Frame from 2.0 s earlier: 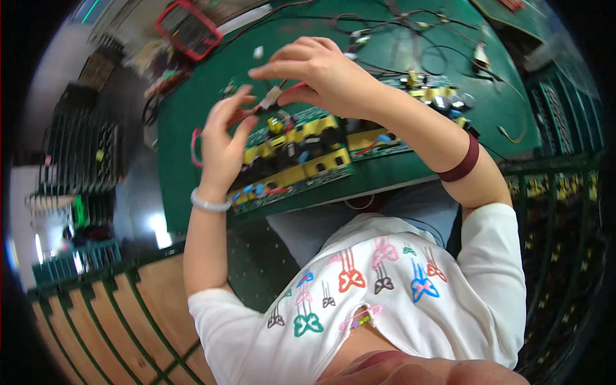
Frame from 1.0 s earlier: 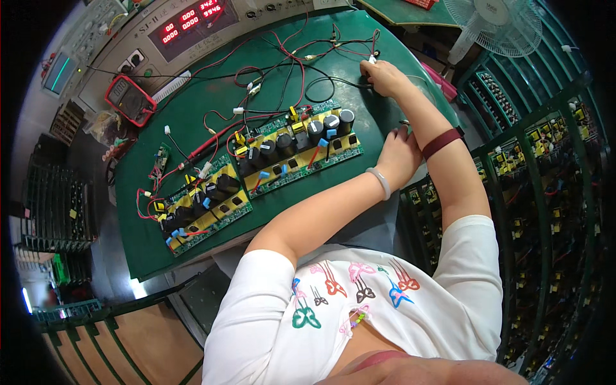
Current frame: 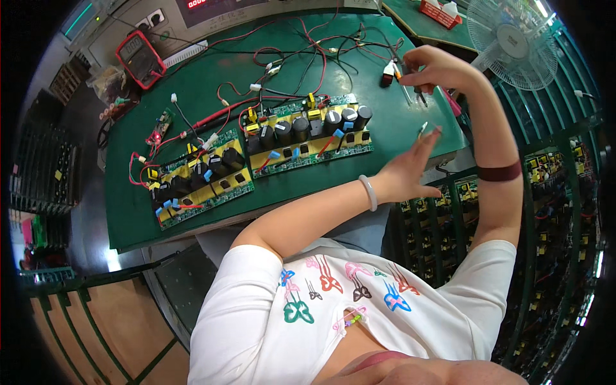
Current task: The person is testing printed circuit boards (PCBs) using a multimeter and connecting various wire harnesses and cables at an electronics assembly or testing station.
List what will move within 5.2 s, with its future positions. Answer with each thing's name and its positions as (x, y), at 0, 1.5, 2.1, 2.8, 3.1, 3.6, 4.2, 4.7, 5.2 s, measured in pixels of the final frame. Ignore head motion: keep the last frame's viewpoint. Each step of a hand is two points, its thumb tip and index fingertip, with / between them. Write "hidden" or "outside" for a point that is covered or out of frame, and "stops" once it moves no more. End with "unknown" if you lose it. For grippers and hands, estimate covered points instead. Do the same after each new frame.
gray test probe with yellow ground lead: (420, 93) (222, 220) (219, 219) (216, 218) (216, 220) (223, 220) (224, 220) (225, 219) (218, 163)
left hand: (434, 186)/(437, 129) (184, 230)/(173, 234) (186, 230)/(177, 230) (184, 228)/(176, 226) (186, 229)/(179, 226) (184, 229)/(178, 225) stops
right hand: (403, 82)/(410, 80) (217, 227)/(209, 220) (215, 224)/(202, 215) (214, 223)/(200, 214) (215, 226)/(203, 218) (221, 222)/(209, 216) (223, 223)/(209, 217) (222, 221)/(210, 215) (199, 169)/(196, 165)

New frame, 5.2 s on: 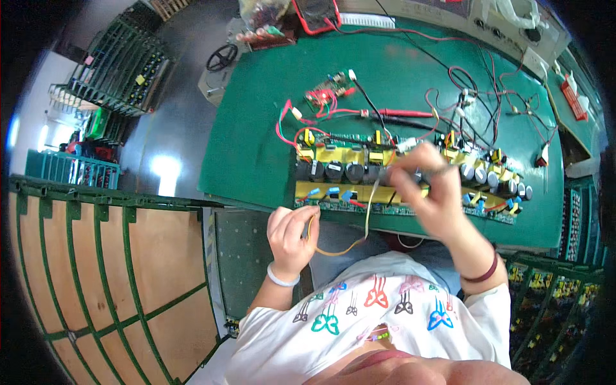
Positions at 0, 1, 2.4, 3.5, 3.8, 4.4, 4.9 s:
gray test probe with yellow ground lead: (409, 177) (385, 124) (383, 126) (365, 125) (362, 127) (537, 176) (540, 183)
left hand: (316, 216)/(316, 209) (316, 220)/(317, 214) (318, 222)/(319, 218) (318, 219)/(318, 214) (318, 221)/(319, 218) (437, 270)/(442, 267) (505, 286)/(522, 274)
right hand: (397, 178)/(397, 172) (369, 120)/(370, 126) (370, 130)/(375, 131) (352, 125)/(359, 129) (349, 126)/(357, 134) (556, 146)/(542, 159) (536, 161)/(534, 153)

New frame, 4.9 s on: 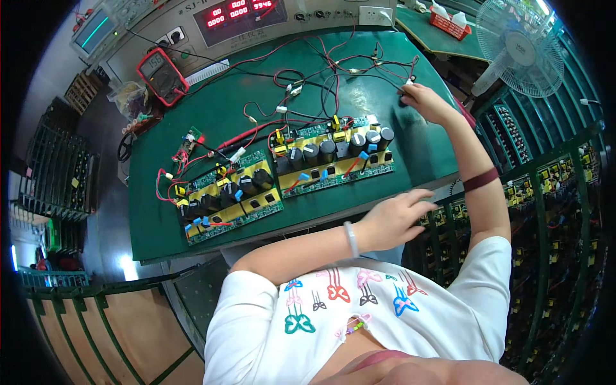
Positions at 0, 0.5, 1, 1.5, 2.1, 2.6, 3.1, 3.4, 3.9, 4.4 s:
large circuit board with yellow heatsinks and black capacitors: (227, 195) (227, 195) (227, 195) (227, 195) (227, 195) (227, 195) (227, 195) (227, 195) (230, 197) (233, 216)
gray test probe with yellow ground lead: (392, 115) (412, 118) stops
red and black cable with white connector: (241, 151) (241, 151) (241, 151) (225, 96) (276, 124) stops
left hand: (421, 229)/(434, 208) (263, 242)/(267, 232) (193, 178)/(194, 170) (232, 144)/(227, 143) (168, 185)/(175, 187) (170, 192)/(167, 191) (164, 195)/(163, 199) (144, 174)/(142, 164) (226, 224)/(211, 190) (230, 249)/(215, 215)
right hand: (403, 99)/(400, 93) (404, 91)/(403, 91) (263, 141)/(258, 133) (245, 120)/(242, 118) (195, 176)/(195, 170) (198, 203)/(194, 191) (197, 205)/(198, 192) (195, 202)/(193, 190) (374, 136)/(371, 127) (394, 156)/(389, 150)

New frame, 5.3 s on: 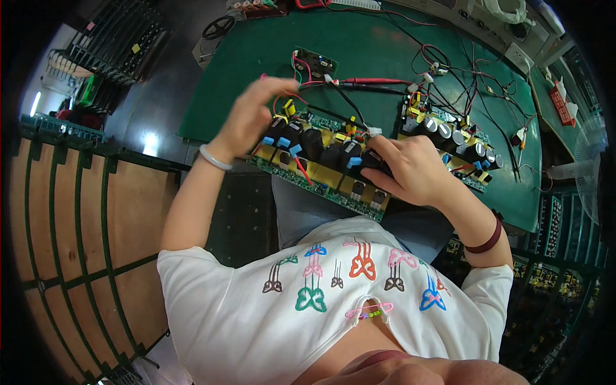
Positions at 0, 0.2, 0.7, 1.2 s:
large circuit board with yellow heatsinks and black capacitors: (325, 154) (335, 166) (395, 100) (287, 124)
small green control board with red wire harness: (314, 65) (316, 65) (300, 40) (300, 43)
left hand: (289, 121)/(296, 92) (272, 107)/(279, 92) (258, 51)/(256, 41) (284, 179)/(284, 160)
right hand: (369, 174)/(375, 150) (389, 176)/(393, 156) (466, 172)/(459, 146) (305, 159)/(318, 142)

